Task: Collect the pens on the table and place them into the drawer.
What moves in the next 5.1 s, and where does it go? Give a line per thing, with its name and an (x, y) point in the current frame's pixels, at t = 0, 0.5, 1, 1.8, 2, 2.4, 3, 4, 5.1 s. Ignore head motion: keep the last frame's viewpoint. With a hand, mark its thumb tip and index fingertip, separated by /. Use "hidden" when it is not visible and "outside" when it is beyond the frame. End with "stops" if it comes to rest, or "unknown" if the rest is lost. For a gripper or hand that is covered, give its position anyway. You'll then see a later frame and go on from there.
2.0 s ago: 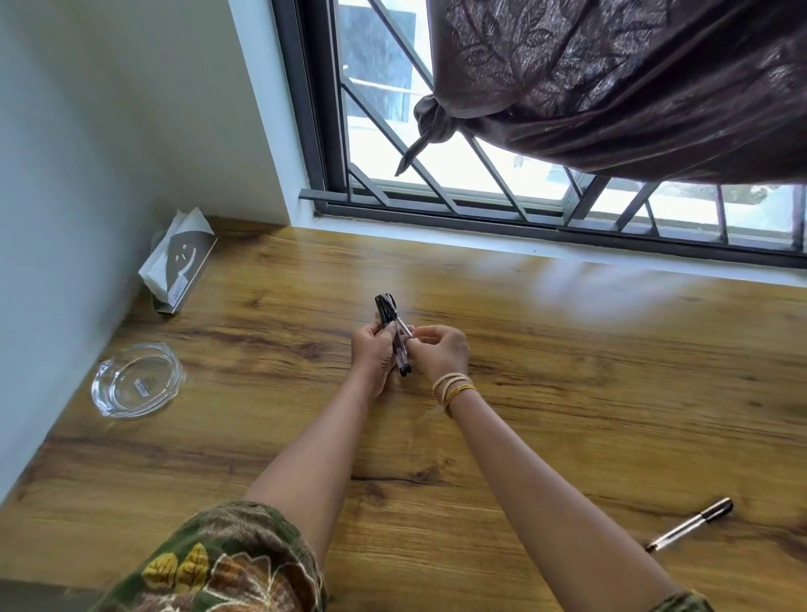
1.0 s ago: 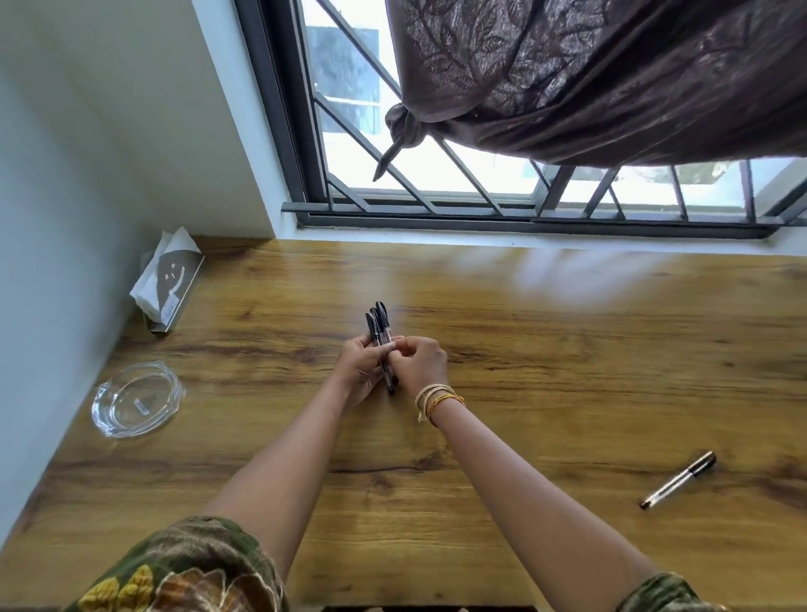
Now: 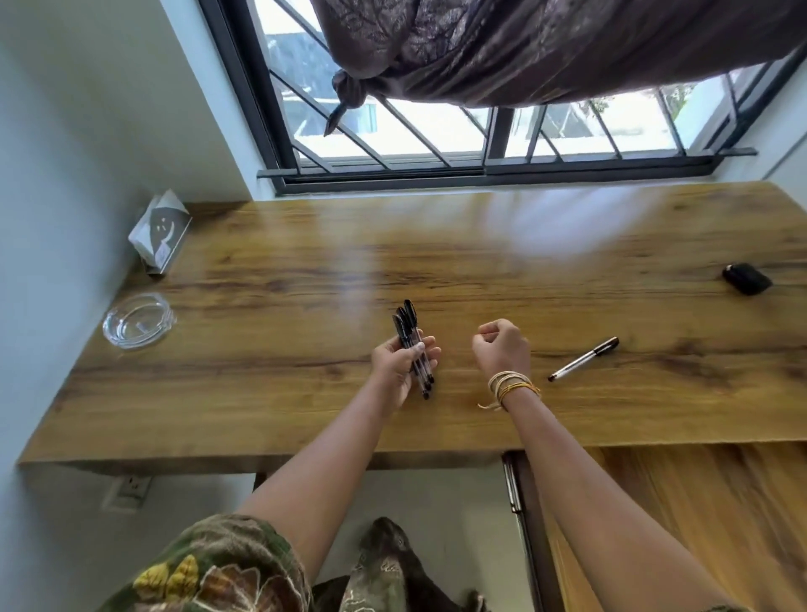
bunch of black pens: (415, 348) (426, 356) (445, 373) (449, 420) (464, 427) (518, 413) (679, 398) (700, 399) (662, 508)
clear pen with black cap: (584, 360) (567, 348) (470, 361) hidden hidden hidden hidden hidden hidden
left hand: (425, 351)/(426, 340) (437, 360)/(435, 347) (454, 375)/(457, 361) (460, 418)/(464, 412) (480, 425)/(482, 418) (538, 409)/(533, 401) (702, 396)/(688, 390) (723, 397)/(695, 390) (677, 503)/(676, 491)
right hand: (485, 339)/(485, 336) (565, 361)/(579, 351) (469, 373)/(472, 365) (465, 422)/(464, 414) (493, 424)/(491, 420) (574, 399)/(569, 397) (730, 375)/(718, 370) (798, 360)/outside (677, 519)/(684, 511)

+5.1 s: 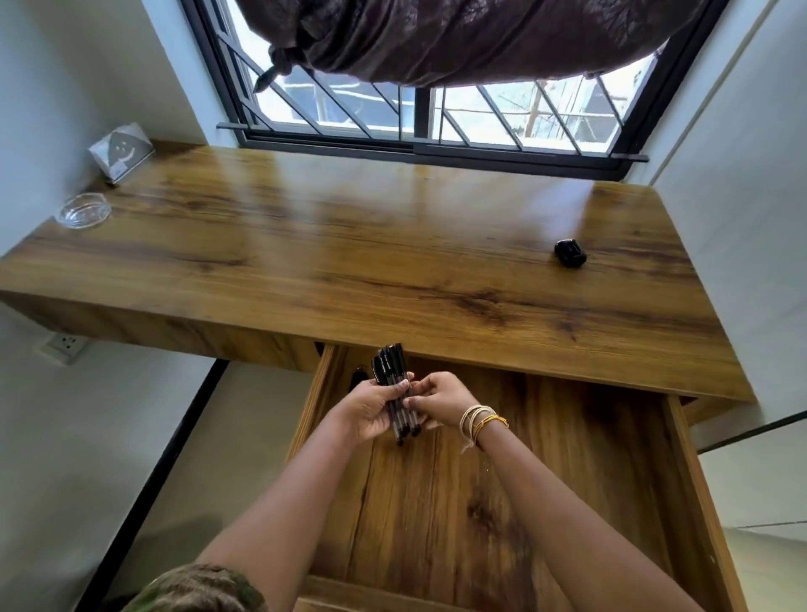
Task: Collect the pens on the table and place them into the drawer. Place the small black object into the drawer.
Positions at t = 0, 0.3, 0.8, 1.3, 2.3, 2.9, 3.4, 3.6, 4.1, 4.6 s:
bunch of black pens: (397, 392) (378, 429) (355, 451) (357, 452) stops
small black case: (570, 254) (570, 254) (570, 254) (570, 254) (570, 254) (570, 254) (570, 254) (567, 245) (547, 258) (449, 358)
left hand: (405, 388)/(415, 384) (386, 428)/(394, 431) (368, 451)/(369, 454) (347, 439)/(344, 430) (360, 381)/(374, 365) (445, 305)/(447, 296) (457, 311)/(461, 291) (454, 311)/(459, 292) (453, 312)/(458, 295) (410, 364)/(415, 333)
right hand: (404, 402)/(411, 396) (376, 442)/(383, 445) (346, 468)/(343, 457) (362, 444)/(362, 454) (382, 418)/(386, 418) (488, 316)/(483, 314) (527, 281)/(526, 273) (544, 261)/(555, 251) (532, 267)/(540, 252) (439, 370)/(443, 348)

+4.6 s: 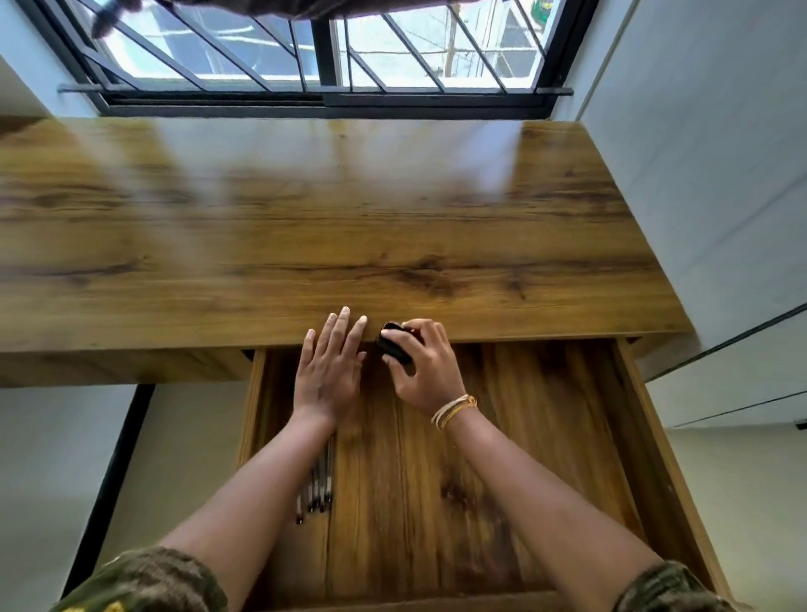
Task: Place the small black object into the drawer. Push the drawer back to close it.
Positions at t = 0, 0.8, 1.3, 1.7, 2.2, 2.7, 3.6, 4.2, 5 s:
small black case: (398, 342) (352, 379) (337, 379) (341, 383) (339, 385) (339, 385) (339, 385) (339, 385) hidden
wooden drawer: (454, 473) (454, 473) (454, 473) (454, 473) (454, 473) (454, 473) (454, 473) (478, 482) (457, 371)
left hand: (358, 355)/(357, 320) (281, 421)/(272, 375) (281, 421)/(274, 377) (286, 424)/(278, 378) (262, 454)/(282, 409) (284, 490)/(275, 444) outside (371, 611)/(375, 598) (371, 385)/(385, 399)
right hand: (390, 357)/(390, 332) (350, 401)/(351, 359) (339, 397)/(338, 358) (356, 415)/(360, 362) (355, 461)/(389, 400) (363, 514)/(388, 461) outside (463, 589)/(429, 601) (441, 377)/(420, 392)

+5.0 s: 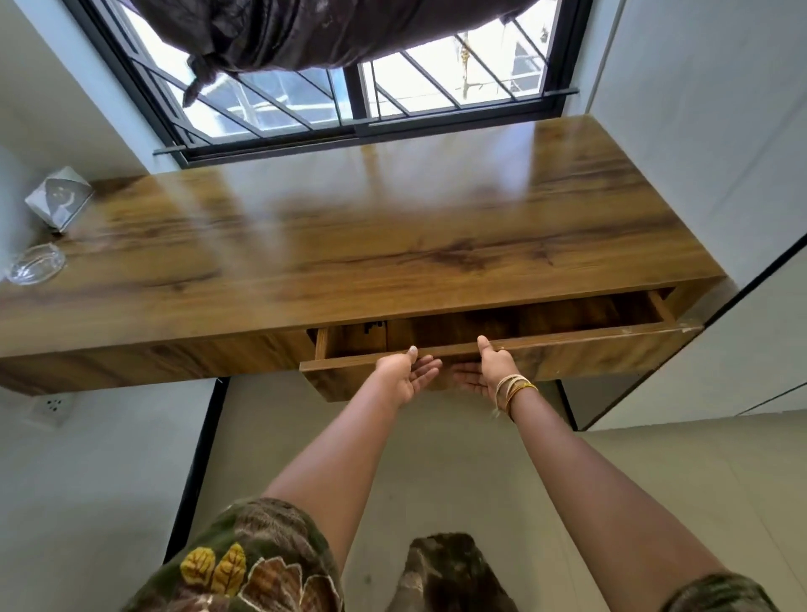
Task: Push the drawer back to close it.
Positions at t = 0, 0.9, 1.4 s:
wooden drawer: (494, 334) (501, 318) (503, 320)
left hand: (418, 350)/(431, 361) (406, 295)/(415, 314) (367, 295)/(370, 305)
right hand: (480, 338)/(463, 356) (468, 277)/(477, 317) (407, 299)/(415, 316)

